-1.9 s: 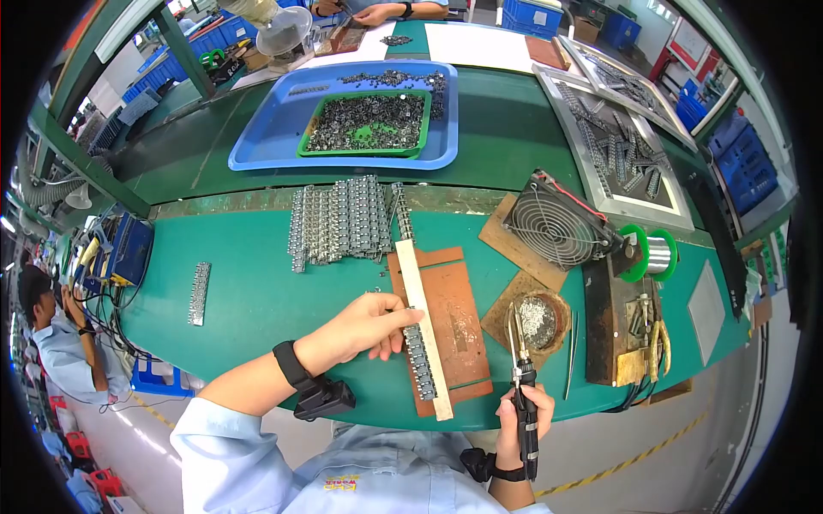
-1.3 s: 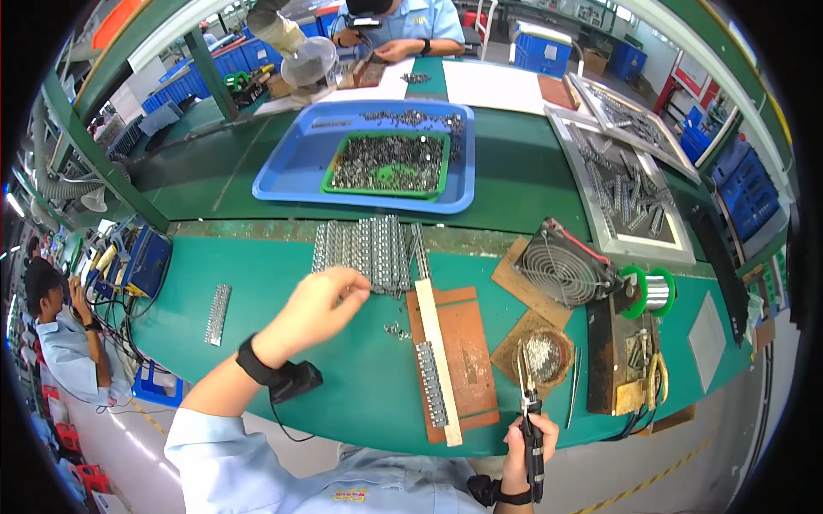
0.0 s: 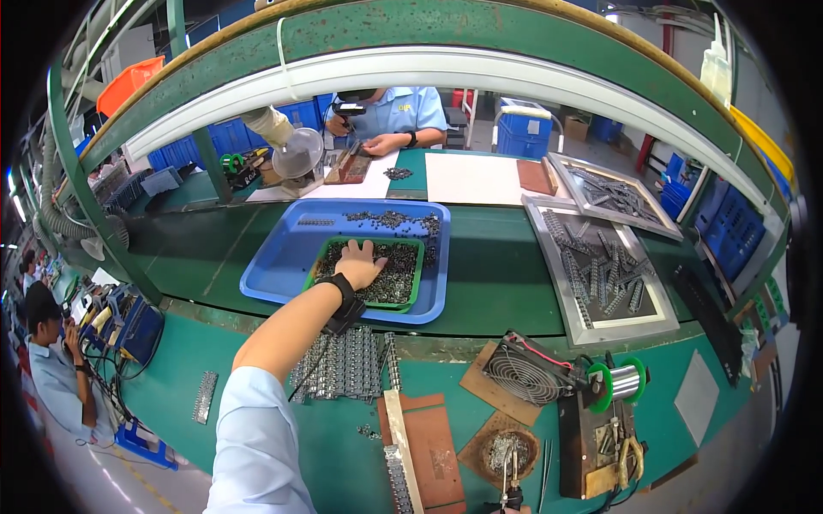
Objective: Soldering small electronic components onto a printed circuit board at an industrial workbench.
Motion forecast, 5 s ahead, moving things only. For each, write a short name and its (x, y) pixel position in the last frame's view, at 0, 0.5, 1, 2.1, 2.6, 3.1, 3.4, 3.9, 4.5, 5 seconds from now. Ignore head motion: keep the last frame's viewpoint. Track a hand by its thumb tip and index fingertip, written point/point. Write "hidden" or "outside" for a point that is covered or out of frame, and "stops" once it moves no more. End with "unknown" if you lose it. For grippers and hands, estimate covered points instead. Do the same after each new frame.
black soldering iron: (512, 502) (509, 504) (509, 505) (506, 511) (516, 512) (523, 503) (526, 501) outside outside outside
handful of small metal components: hidden (363, 261) (359, 242) (368, 424) stops
left hand: (384, 261)/(368, 246) (380, 257)/(368, 253) (376, 235)/(366, 242) (375, 416)/(379, 412) (343, 459)/(347, 451) (296, 474)/(298, 464) (181, 491)/(176, 482) (184, 490)/(184, 482) (238, 451)/(236, 447) (253, 472)/(255, 469)
right hand: outside/(504, 508) outside/(505, 507) outside/(503, 508) (488, 513)/(504, 507) (502, 513)/(516, 504) (509, 505)/(525, 490) (512, 496)/(527, 481) outside/(532, 504) outside outside

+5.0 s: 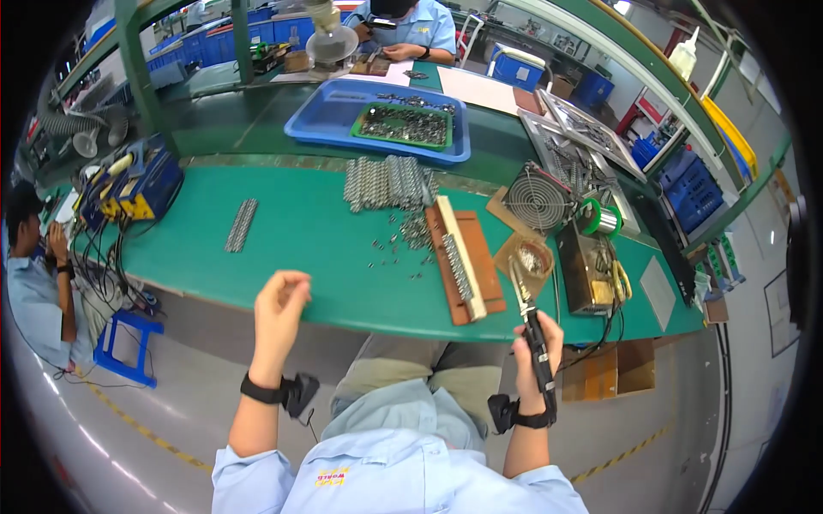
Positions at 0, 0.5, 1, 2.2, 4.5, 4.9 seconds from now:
black soldering iron: (534, 334) (525, 314) (509, 283) (503, 285) stops
left hand: (299, 283)/(300, 281) (422, 241)/(421, 242) (432, 245)/(431, 247) stops
right hand: (518, 337)/(540, 313) (513, 333)/(528, 306) (502, 301)/(520, 281) (493, 307)/(512, 281) stops

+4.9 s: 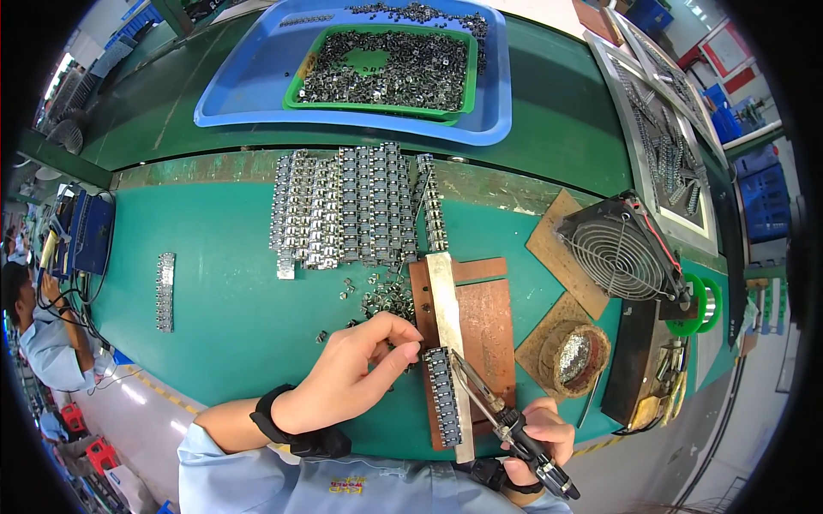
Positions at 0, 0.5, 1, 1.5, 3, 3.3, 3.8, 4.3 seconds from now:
black soldering iron: (512, 427) (503, 428) (494, 427) (502, 429) (565, 435) (554, 428) (537, 422) (534, 420)
left hand: (413, 358)/(415, 345) (407, 365)/(415, 352) (402, 366)/(414, 353) (404, 366)/(414, 352) (384, 346)/(389, 330) (381, 388)/(378, 374) (396, 368)/(395, 357) (401, 373)/(412, 367)
right hand: (493, 460)/(530, 429) (486, 459)/(522, 431) (477, 457)/(511, 430) (484, 459)/(521, 430) (545, 457)/(577, 444) (532, 450)/(570, 428) (512, 450)/(550, 422) (510, 447)/(546, 427)

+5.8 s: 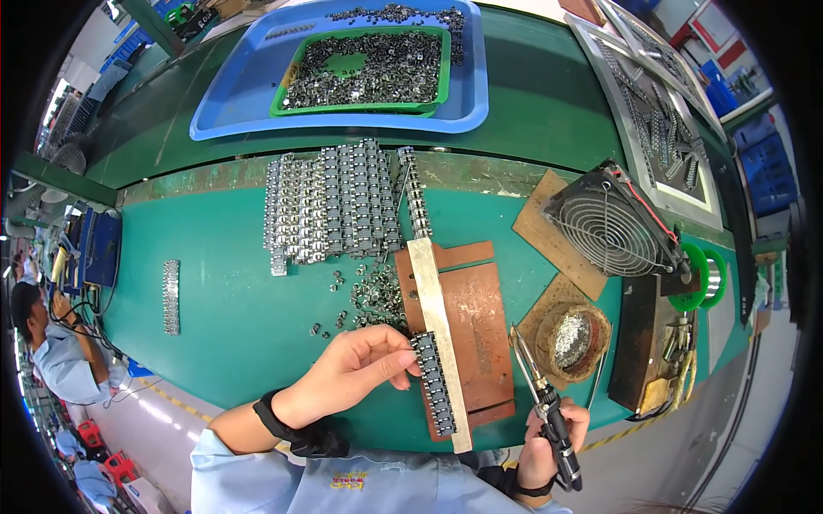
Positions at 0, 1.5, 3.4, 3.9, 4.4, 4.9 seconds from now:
black soldering iron: (548, 407) (499, 421) (509, 435) (552, 397) (543, 402) (540, 404)
small metal component: hidden hidden hidden hidden (372, 381) (398, 378)
right hand: (530, 442)/(559, 406) (491, 460)/(517, 417) (488, 465)/(522, 433) (526, 428)/(572, 408) (529, 437)/(564, 409) (517, 437)/(561, 413)

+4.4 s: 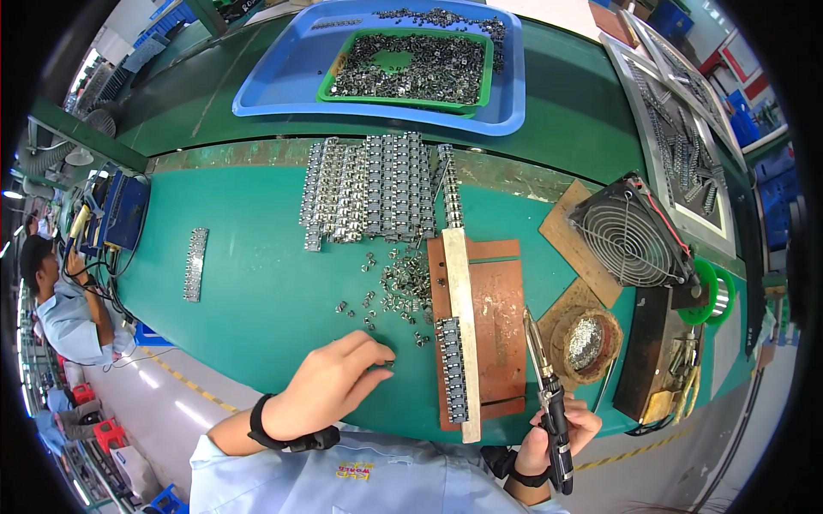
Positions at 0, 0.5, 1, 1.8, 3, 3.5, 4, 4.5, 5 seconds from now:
black soldering iron: (552, 400) (548, 403) (545, 400) (545, 400) (547, 399) (522, 427) (520, 426) (510, 429) (513, 423)
small metal component: (390, 364) (417, 362) (436, 349) stops
left hand: (382, 369)/(385, 359) (411, 370)/(407, 361) (426, 352)/(421, 336) (431, 349)/(425, 336) (430, 353)/(434, 357) stops
right hand: (536, 432)/(570, 410) (523, 433)/(567, 414) (518, 434)/(564, 414) (519, 433)/(562, 414) (526, 433)/(563, 412) (506, 466)/(545, 433) (504, 463)/(542, 431) (492, 463)/(525, 431) (501, 460)/(531, 425)

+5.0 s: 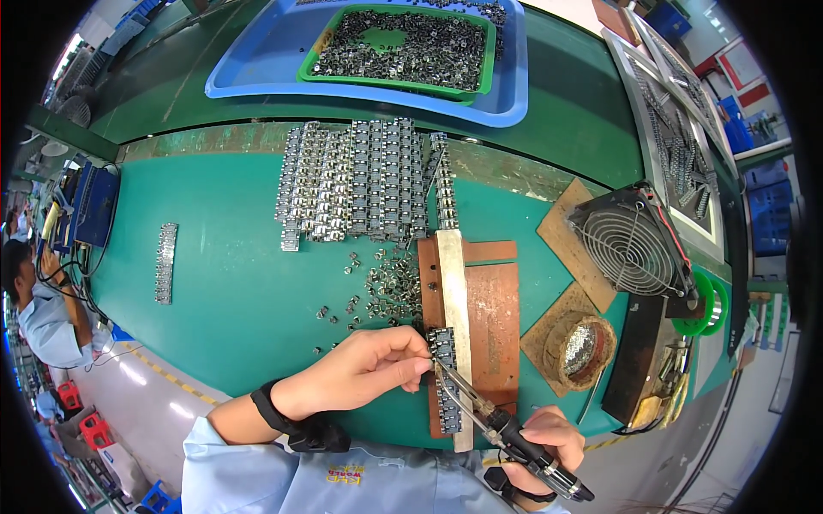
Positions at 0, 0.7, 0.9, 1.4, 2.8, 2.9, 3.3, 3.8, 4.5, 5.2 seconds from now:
black soldering iron: (508, 432) (513, 435) (508, 434) (506, 434) (541, 401) (540, 401) (538, 400) (537, 400) (538, 401) (510, 444)
small metal component: hidden hidden hidden hidden (413, 347) (412, 347) (409, 363) (417, 367) (431, 370) (434, 371)
left hand: (423, 366)/(424, 371) (425, 367)/(426, 369) (426, 365)/(427, 368) (426, 366)/(426, 367) (399, 357)/(406, 349) (396, 355)/(405, 348) (397, 371)/(405, 360) (407, 374)/(407, 362) (423, 375)/(417, 362) (425, 374)/(419, 365)
right hand: (496, 468)/(527, 434) (501, 473)/(533, 439) (497, 471)/(531, 439) (494, 469)/(527, 438) (523, 432)/(552, 405) (524, 432)/(551, 404) (521, 432)/(547, 404) (520, 430)/(548, 404) (523, 432)/(548, 405) (499, 483)/(532, 449)

